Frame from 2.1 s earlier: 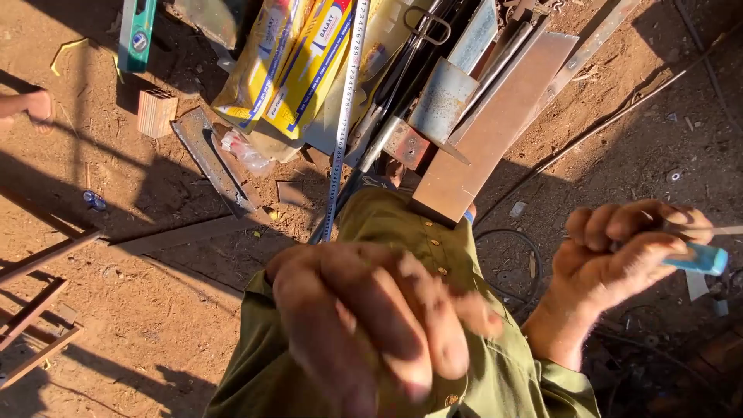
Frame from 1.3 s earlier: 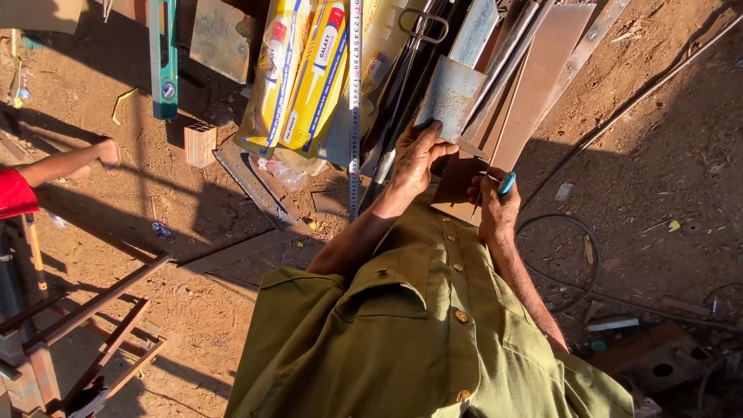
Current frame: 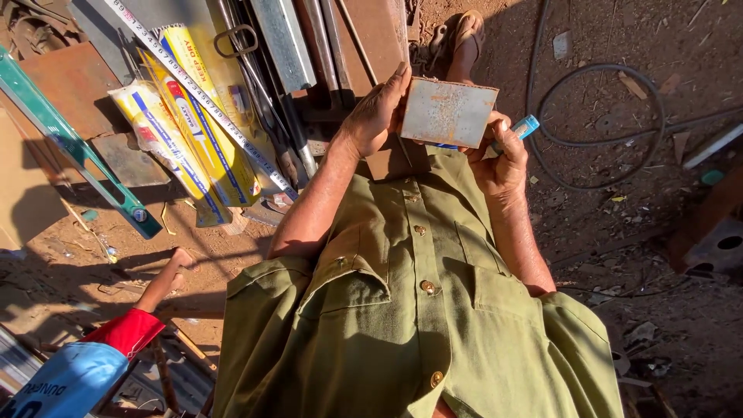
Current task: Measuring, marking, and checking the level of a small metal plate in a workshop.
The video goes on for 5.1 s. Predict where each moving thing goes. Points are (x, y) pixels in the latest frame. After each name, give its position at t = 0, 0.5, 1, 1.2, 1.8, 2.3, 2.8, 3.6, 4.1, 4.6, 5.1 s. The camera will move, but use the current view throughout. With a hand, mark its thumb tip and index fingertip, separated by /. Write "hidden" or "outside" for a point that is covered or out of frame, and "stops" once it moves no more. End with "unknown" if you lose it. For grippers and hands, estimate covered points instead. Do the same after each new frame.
small rusty metal plate with welded tab: (448, 113) (449, 111) (448, 111) (447, 112) (436, 107) (435, 106) (439, 100) (442, 123) (430, 140) (447, 109) (445, 113)
blue marker pen: (518, 131) (521, 127) (519, 125) (518, 126) (509, 120) (511, 121) (516, 108) (533, 118) (514, 149) (496, 151) (494, 152)
left hand: (385, 110)/(403, 67) (384, 115)/(404, 69) (395, 100)/(407, 65) (398, 78)/(409, 68) (388, 71)/(402, 64) (414, 110)/(416, 92) (415, 110)/(420, 97) (411, 119)/(409, 116) (402, 101)/(415, 88) (402, 78)/(417, 48) (398, 56)/(460, 65)
right hand: (500, 127)/(482, 120) (499, 122)/(484, 115) (498, 122)/(485, 118) (496, 123)/(483, 122) (487, 117)/(473, 116) (490, 113)/(480, 110) (485, 106)/(477, 102) (500, 114)/(491, 108) (486, 149)/(481, 137) (467, 153)/(478, 147) (464, 155)/(470, 152)

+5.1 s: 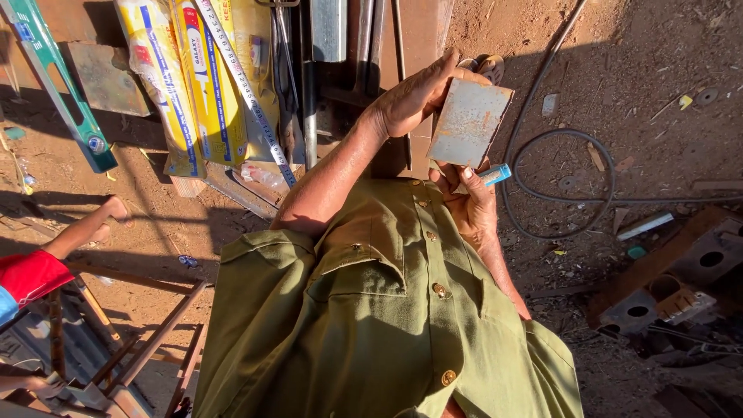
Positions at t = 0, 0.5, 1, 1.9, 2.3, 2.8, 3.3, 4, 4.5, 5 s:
small rusty metal plate with welded tab: (469, 123) (465, 119) (461, 122) (450, 132) (421, 155) (451, 128) (353, 131) (337, 100) (372, 99) (373, 81)
blue marker pen: (491, 175) (488, 170) (498, 165) (506, 162) (479, 174) (507, 143) (427, 143) (392, 166) (462, 170) (437, 166)
left hand: (449, 55)/(493, 84) (447, 62)/(487, 80) (443, 94)/(466, 73) (424, 119)/(425, 85) (405, 145)/(416, 112) (338, 162)/(344, 154) (305, 145)/(308, 116) (328, 134)/(311, 59) (340, 117)/(350, 99) (350, 96)/(361, 101)
right hand: (463, 171)/(469, 170) (464, 164)/(458, 171) (467, 165)/(479, 148) (473, 160)/(478, 139) (456, 173)/(465, 153) (476, 154)/(480, 126) (397, 162)/(400, 125) (372, 144)/(363, 113) (421, 158)/(422, 148) (402, 156)/(400, 148)

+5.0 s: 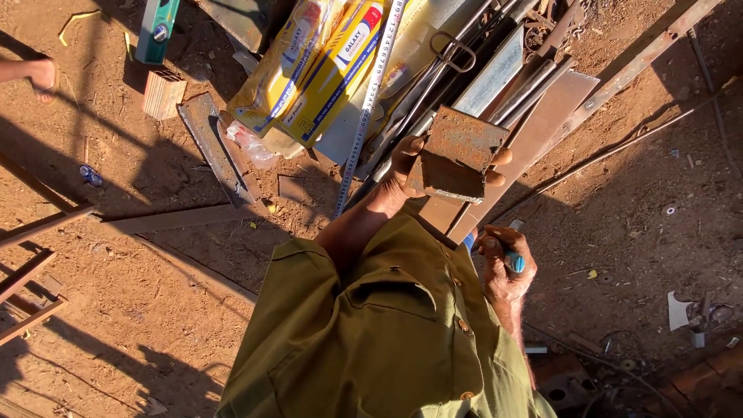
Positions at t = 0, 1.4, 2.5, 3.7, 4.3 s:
small rusty metal plate with welded tab: (456, 154) (565, 273) (530, 313) (516, 291) (510, 285)
blue marker pen: (513, 260) (566, 338) (536, 351) (514, 322) (508, 318)
left hand: (432, 154)/(435, 162) (561, 286)/(582, 235) (529, 290)/(545, 289) (524, 273)/(535, 271) (521, 267)/(528, 265)
right hand: (488, 238)/(486, 230) (560, 321)/(598, 306) (550, 353)/(538, 316) (529, 327)/(518, 294) (524, 324)/(512, 291)

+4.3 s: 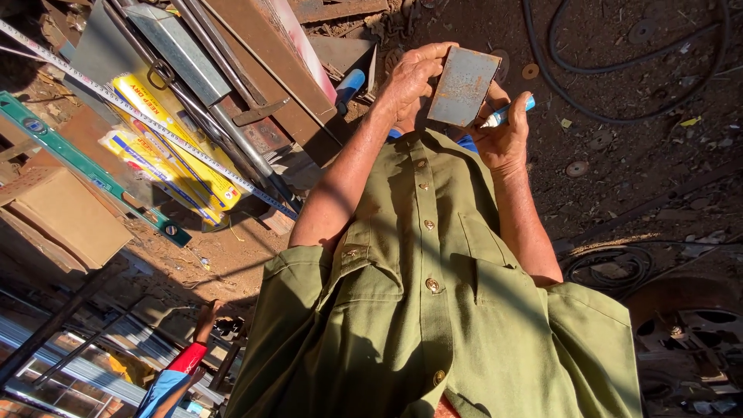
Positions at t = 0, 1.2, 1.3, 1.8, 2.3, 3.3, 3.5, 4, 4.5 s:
small rusty metal plate with welded tab: (463, 87) (473, 91) (468, 87) (456, 89) (454, 96) (449, 101) (452, 90) stops
blue marker pen: (509, 113) (556, 128) (560, 141) (539, 180) (542, 165) (538, 162) (539, 163) (544, 153) (536, 152)
left hand: (438, 64)/(456, 45) (446, 67)/(447, 59) (442, 65)/(440, 57) (424, 66)/(425, 58) (419, 70)/(425, 62) (421, 74)/(428, 65) (419, 69)/(421, 60) stops
right hand: (527, 98)/(486, 83) (547, 123)/(524, 101) (552, 133)/(533, 116) (522, 172)/(520, 173) (523, 159)/(522, 158) (520, 156)/(518, 157) (521, 156)/(518, 158) (522, 143)/(516, 142) (514, 143)/(506, 141)

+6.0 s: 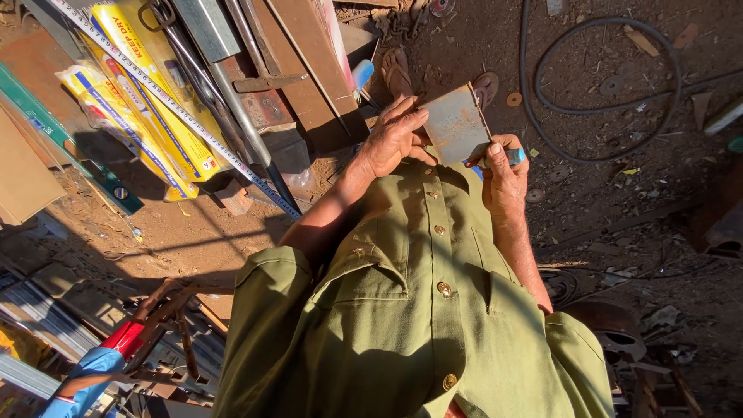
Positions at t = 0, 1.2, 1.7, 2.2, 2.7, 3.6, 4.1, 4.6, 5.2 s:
small rusty metal plate with welded tab: (456, 124) (348, 147) (281, 152) (272, 131) (274, 124) (254, 131) (212, 76) (208, 69) (230, 56)
blue marker pen: (511, 157) (403, 135) (328, 101) (307, 59) (252, 27) (338, 78) (301, 57) (302, 82) (313, 56)
left hand: (427, 112)/(426, 95) (306, 141)/(313, 140) (250, 142)/(261, 143) (236, 123)/(249, 122) (240, 114)/(255, 117) (220, 128)/(235, 135) (174, 72)/(191, 69) (174, 69)/(183, 67) (202, 66)/(206, 61)
right hand: (492, 142)/(485, 143) (376, 135)/(378, 133) (309, 106)/(311, 100) (291, 68)/(293, 64) (248, 9)/(214, 10) (318, 85)/(327, 78) (283, 65)/(286, 58) (285, 94)/(291, 85) (295, 73)/(293, 66)

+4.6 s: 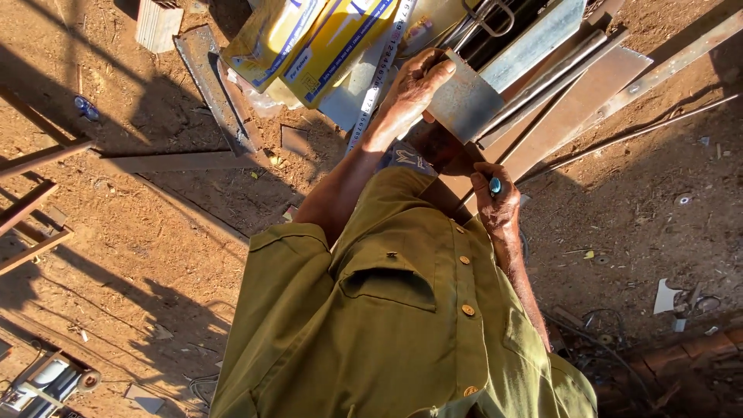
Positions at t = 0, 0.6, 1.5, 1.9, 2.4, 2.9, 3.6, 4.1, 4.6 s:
blue marker pen: (495, 186) (512, 178) (528, 171) (527, 163) (563, 206) (613, 232) (593, 210) (585, 212) (592, 223)
green spirit level: outside outside outside outside outside (501, 132) (494, 104) (463, 114) (479, 107)
left hand: (451, 68)/(450, 69) (457, 84)/(444, 64) outside outside outside (371, 57)/(386, 66) (417, 60)/(430, 44) (403, 112)/(417, 100) (457, 84)/(441, 71)
right hand: (476, 175)/(477, 168) (488, 166)/(488, 157) (509, 156)/(505, 154) (507, 151)/(504, 150) (545, 180)/(542, 175) (625, 229)/(631, 191) (594, 196)/(591, 188) (588, 200)/(583, 195) (595, 213)/(588, 206)

